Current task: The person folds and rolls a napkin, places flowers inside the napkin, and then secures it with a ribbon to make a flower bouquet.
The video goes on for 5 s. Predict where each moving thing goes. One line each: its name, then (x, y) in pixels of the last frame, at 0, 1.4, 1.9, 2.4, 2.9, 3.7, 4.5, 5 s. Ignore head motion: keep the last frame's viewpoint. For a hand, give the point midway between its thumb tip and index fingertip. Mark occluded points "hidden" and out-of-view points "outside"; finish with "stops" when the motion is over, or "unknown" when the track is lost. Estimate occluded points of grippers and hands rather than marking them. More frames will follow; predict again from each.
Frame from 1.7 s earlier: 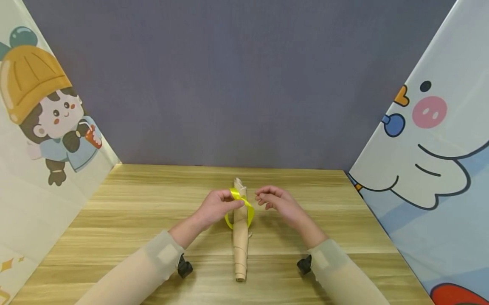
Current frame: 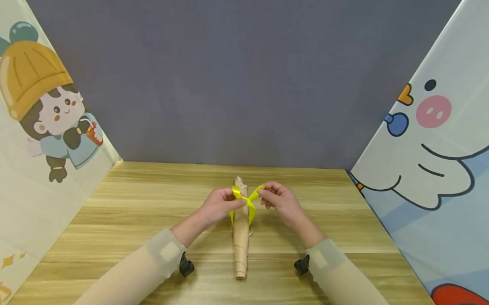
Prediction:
yellow satin ribbon: (248, 201) (246, 202) (246, 202) (244, 208) (242, 218) (242, 222) (241, 216) (239, 219)
left hand: (248, 202) (236, 187) (235, 185) (222, 195) (206, 206) (191, 213) (183, 212) (181, 205)

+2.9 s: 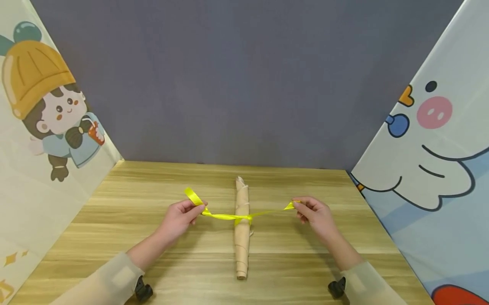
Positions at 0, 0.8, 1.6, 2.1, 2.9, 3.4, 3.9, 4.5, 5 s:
left hand: (206, 206) (192, 212) (184, 212) (182, 205) stops
right hand: (295, 203) (306, 211) (311, 216) (309, 215) (309, 212) (307, 213) (311, 206) (258, 210) (246, 211)

